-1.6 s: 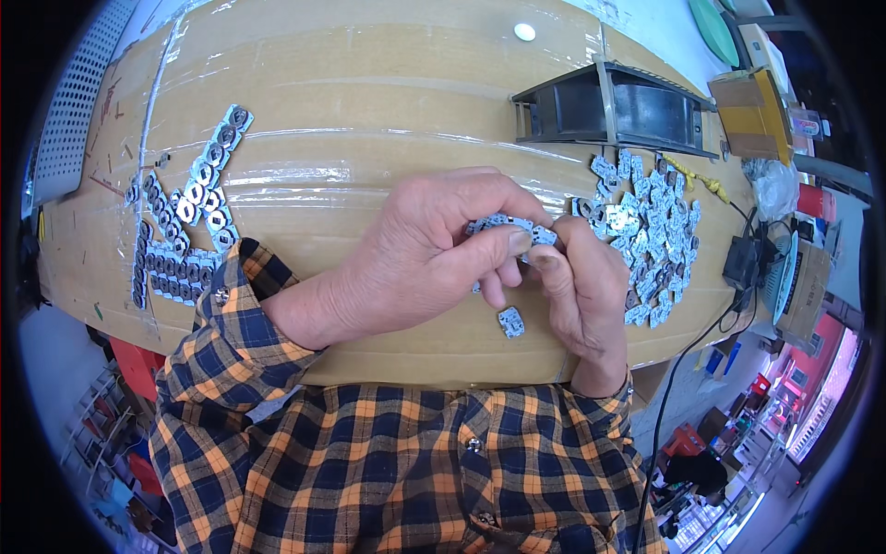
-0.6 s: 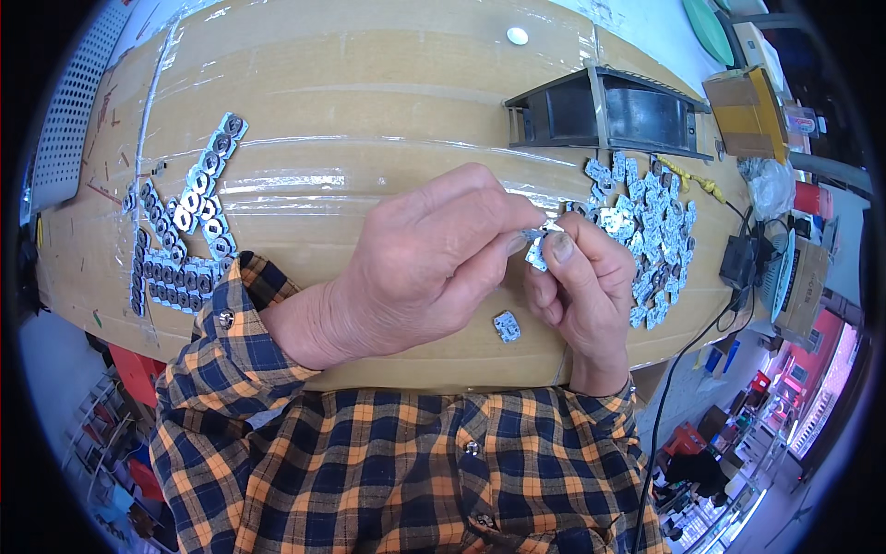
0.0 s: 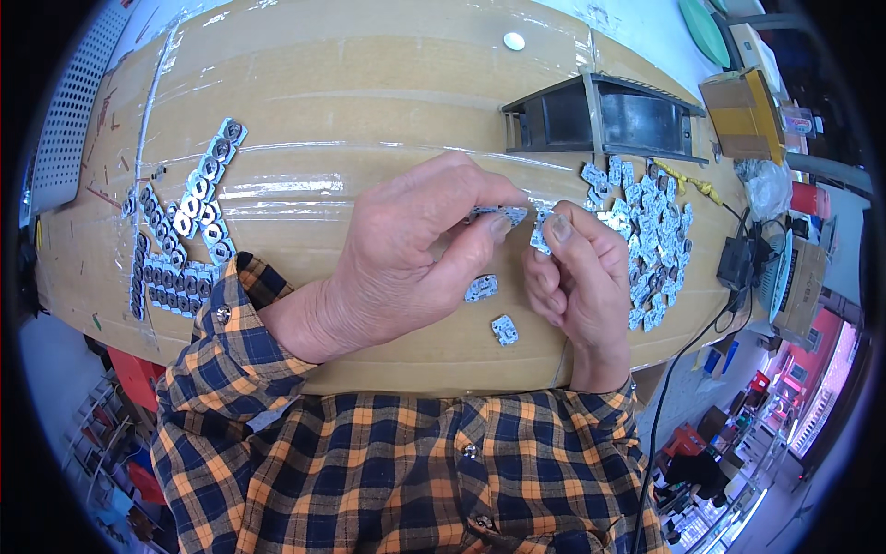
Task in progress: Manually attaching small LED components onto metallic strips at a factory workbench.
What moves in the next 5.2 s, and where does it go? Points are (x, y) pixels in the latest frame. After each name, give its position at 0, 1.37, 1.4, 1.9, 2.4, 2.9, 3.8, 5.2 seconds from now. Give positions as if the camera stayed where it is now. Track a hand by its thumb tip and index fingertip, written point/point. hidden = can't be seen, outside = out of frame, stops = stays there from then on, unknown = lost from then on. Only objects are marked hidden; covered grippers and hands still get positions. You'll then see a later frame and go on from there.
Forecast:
short blue LED board strip: (498, 215) (510, 242) (510, 243) (519, 240) (524, 242) (530, 244) (513, 226) (524, 247)
small blue LED board: hidden hidden hidden hidden hidden hidden (534, 242) (498, 319)
left hand: (480, 220)/(513, 199) (489, 237)/(512, 226) (489, 243)/(511, 233) (508, 239)/(527, 222) (510, 240)/(526, 221) (516, 241)/(526, 223) (493, 232)/(518, 215) (521, 248)/(531, 235)
right hand: (554, 218)/(554, 258) (541, 245)/(536, 240) (544, 244)/(540, 243) (550, 255)/(546, 253) (563, 257)/(552, 274) (543, 258)/(540, 268) (550, 226)/(540, 267) (534, 259)/(536, 261)

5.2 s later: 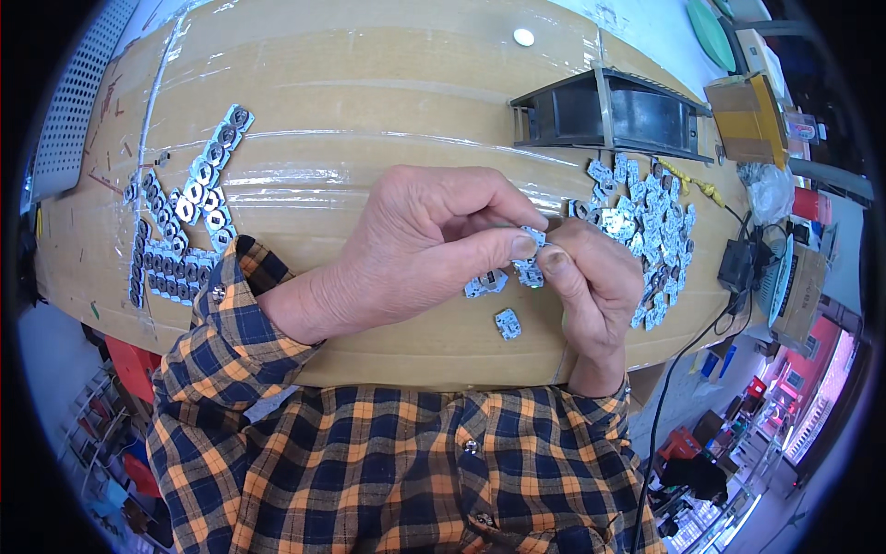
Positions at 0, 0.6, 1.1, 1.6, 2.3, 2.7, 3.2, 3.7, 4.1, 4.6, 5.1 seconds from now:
short blue LED board strip: (530, 241) (535, 255) (548, 268) (549, 245) (578, 300) hidden hidden hidden hidden hidden hidden
silver coin battery: hidden hidden hidden hidden hidden (598, 277) (595, 296) (581, 281) (594, 281) (584, 277) (577, 286)
small blue LED board: (529, 274) (529, 274) (529, 274) (529, 274) (537, 287) (542, 295) (542, 281) (531, 282) (541, 277) (537, 264) (535, 268)
left hand: (528, 242)/(539, 229) (525, 251)/(540, 236) (539, 261)/(551, 253) (533, 260)/(541, 231) (492, 310)/(500, 294) (536, 296)/(532, 296) (541, 265)/(542, 287) (533, 263)/(534, 288) (543, 259)/(545, 274) (534, 251)/(551, 255) (529, 256)/(556, 256)
right hand: (540, 254)/(542, 256) (563, 245)/(547, 266) (571, 243)/(547, 287) (573, 223)/(556, 268) (621, 259)/(599, 265) (587, 282)/(575, 278) (582, 312)/(567, 283) (577, 292)/(556, 279) (585, 290)/(563, 276) (581, 285)/(557, 264) (555, 292)/(549, 269)

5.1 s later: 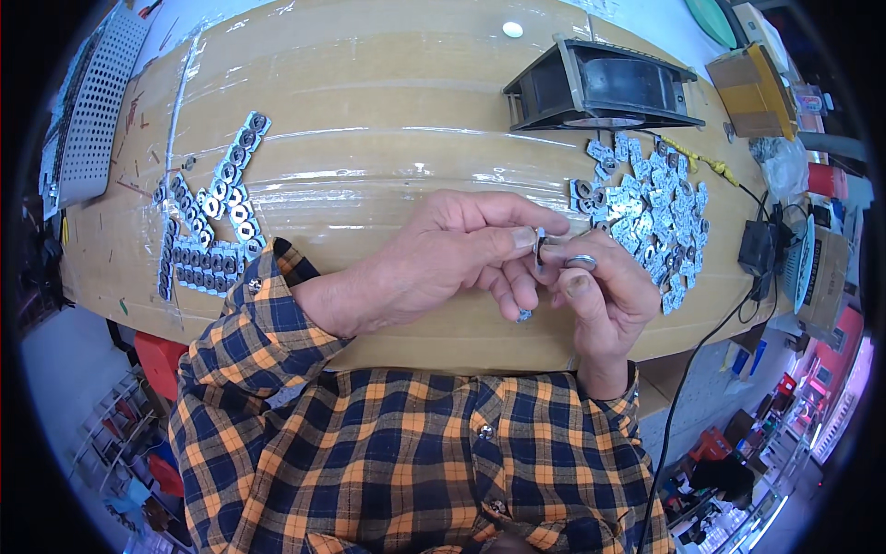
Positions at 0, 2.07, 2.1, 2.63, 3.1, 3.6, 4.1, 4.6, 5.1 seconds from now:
long blue LED board strip: (235, 162) (235, 162) (235, 162) (235, 162) (235, 162) (289, 146) (391, 139) stops
long blue LED board strip: (244, 220) (244, 220) (244, 220) (244, 220) (244, 220) (287, 217) (357, 203) stops
long blue LED board strip: (208, 258) (208, 258) (208, 258) (208, 258) (208, 258) (205, 233) (308, 246) stops
long blue LED board strip: (205, 280) (205, 280) (205, 280) (205, 280) (205, 280) (205, 280) (205, 280) (269, 306) (291, 293)
long blue LED board strip: (168, 258) (168, 258) (168, 258) (168, 258) (168, 258) (168, 258) (178, 233) (223, 220) (289, 203)
small blue LED board: (539, 245) (557, 248) (558, 248) (561, 233) hidden hidden hidden hidden hidden
small blue LED board: hidden hidden hidden (507, 245) (441, 250) hidden hidden hidden hidden
left hand: (530, 232)/(561, 235) (533, 274)/(536, 245) (534, 274)/(536, 245) (501, 236)/(509, 208) (203, 191)/(182, 174) (313, 196)/(263, 139) (170, 220)/(145, 206) (237, 190)/(236, 172) (290, 166)/(267, 173)
right hand: (559, 268)/(552, 246) (574, 252)/(568, 263) (575, 252)/(567, 262) (576, 237)/(573, 257) (461, 276)/(469, 269) (579, 212)/(591, 211) (634, 206)/(637, 196) (617, 221)/(619, 216) (606, 245)/(614, 240)

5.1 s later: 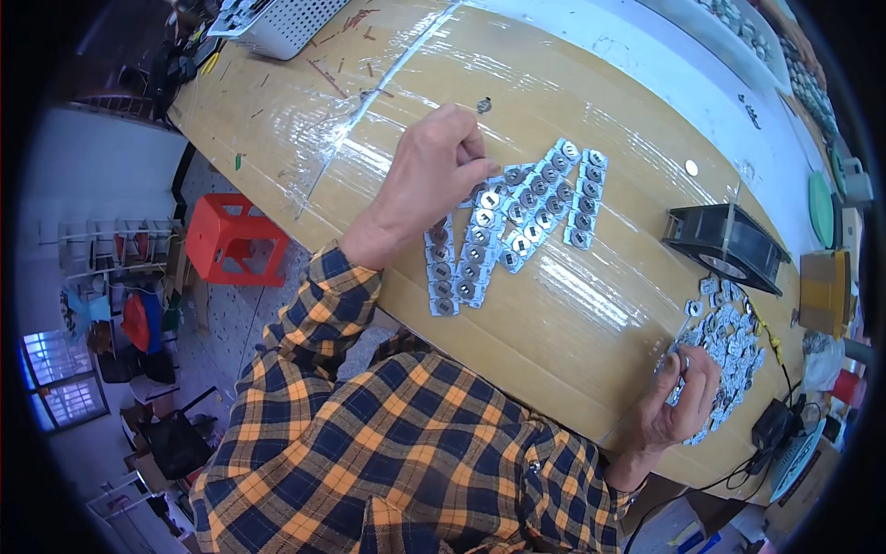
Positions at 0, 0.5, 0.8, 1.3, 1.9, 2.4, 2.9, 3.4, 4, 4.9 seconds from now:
silver coin battery: hidden (661, 354) (659, 353) (654, 353) (674, 367) (651, 350) (649, 350) (649, 347) hidden hidden
small dark round component: (483, 105) (492, 103) (655, 126) hidden hidden hidden hidden hidden hidden hidden
small blue LED board: hidden hidden hidden hidden (636, 332) (632, 339) (633, 336) (644, 329) (640, 336) (650, 344)
left hand: (489, 164)/(471, 157) (486, 112)/(480, 103) (646, 124)/(636, 117) (803, 250)/(799, 246) (626, 342)/(651, 318) (622, 354)/(647, 317) (624, 348)/(643, 323) (613, 333)/(640, 327) (616, 346)/(635, 335) (644, 334)/(654, 328)
right hand: (679, 355)/(686, 353) (661, 348)/(665, 350) (657, 346)/(664, 351) (651, 347)/(664, 355) (673, 371)/(664, 361) (658, 349)/(636, 355) (655, 351)/(634, 356) (653, 349)/(631, 356) (644, 346)/(623, 358) (663, 338)/(641, 363)

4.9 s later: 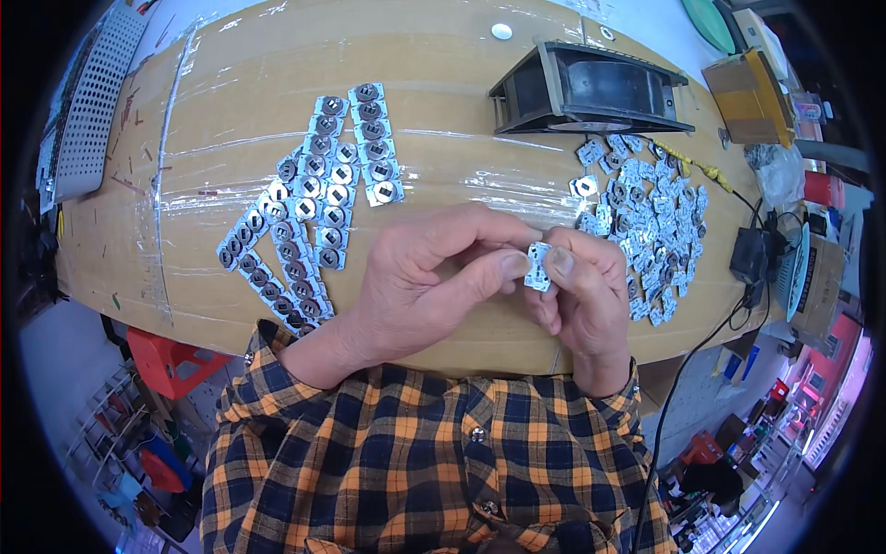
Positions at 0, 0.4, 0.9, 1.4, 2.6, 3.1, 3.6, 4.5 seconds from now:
long blue LED board strip: (375, 143) (375, 143) (375, 143) (375, 128) (485, 274) (500, 262) (519, 238) hidden
small blue LED board: (539, 266) (542, 249) (569, 244) hidden hidden hidden hidden hidden
left hand: (518, 263)/(531, 247) (516, 243)/(526, 226) (520, 261)/(517, 237) (379, 162)/(356, 130) (493, 279)/(504, 261) (521, 264)/(516, 267) (508, 244)/(531, 221) (501, 249)/(511, 236)
right hand: (553, 250)/(543, 286) (561, 235)/(549, 279) (585, 235)/(578, 273) (610, 242)/(616, 278) (566, 265)/(540, 282) (552, 259)/(537, 283) (564, 226)/(548, 261) (570, 229)/(554, 266)

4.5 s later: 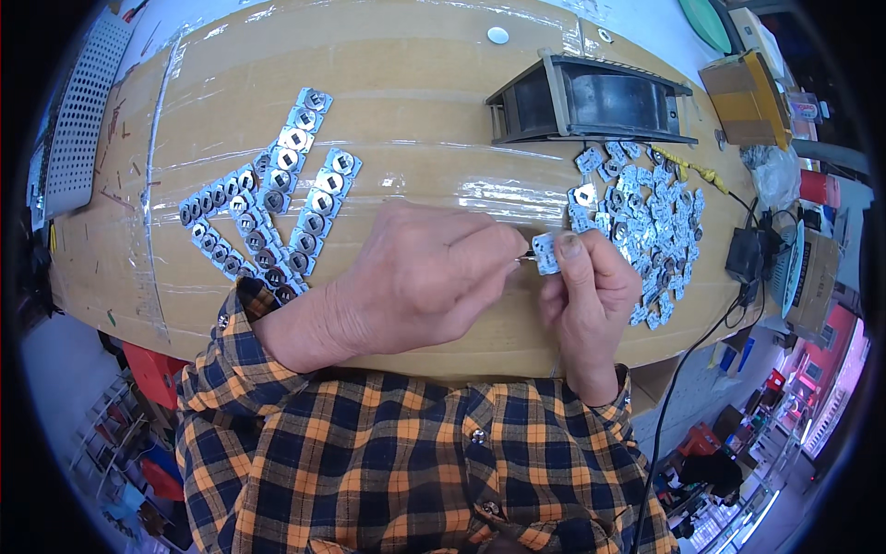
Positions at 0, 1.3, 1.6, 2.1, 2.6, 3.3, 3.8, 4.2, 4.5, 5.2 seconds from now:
long blue LED board strip: hidden (479, 262) (502, 252) (493, 246) (483, 241) (498, 261) (518, 251) (502, 230) (514, 250) (480, 218)
left hand: (498, 262)/(508, 250) (519, 273)/(511, 258) (492, 255)/(517, 244) (492, 254)/(519, 242) (499, 245)/(518, 230) (515, 260)/(510, 257) (497, 255)/(521, 237) (489, 244)/(510, 224) (494, 259)/(515, 242) (478, 223)/(497, 206)
right hand: (568, 239)/(551, 275) (567, 243)/(551, 284) (560, 242)/(546, 275) (552, 243)/(544, 279) (578, 242)/(582, 257) (554, 254)/(540, 279) (561, 242)/(552, 275) (557, 245)/(545, 280) (564, 245)/(550, 271) (527, 264)/(539, 244)

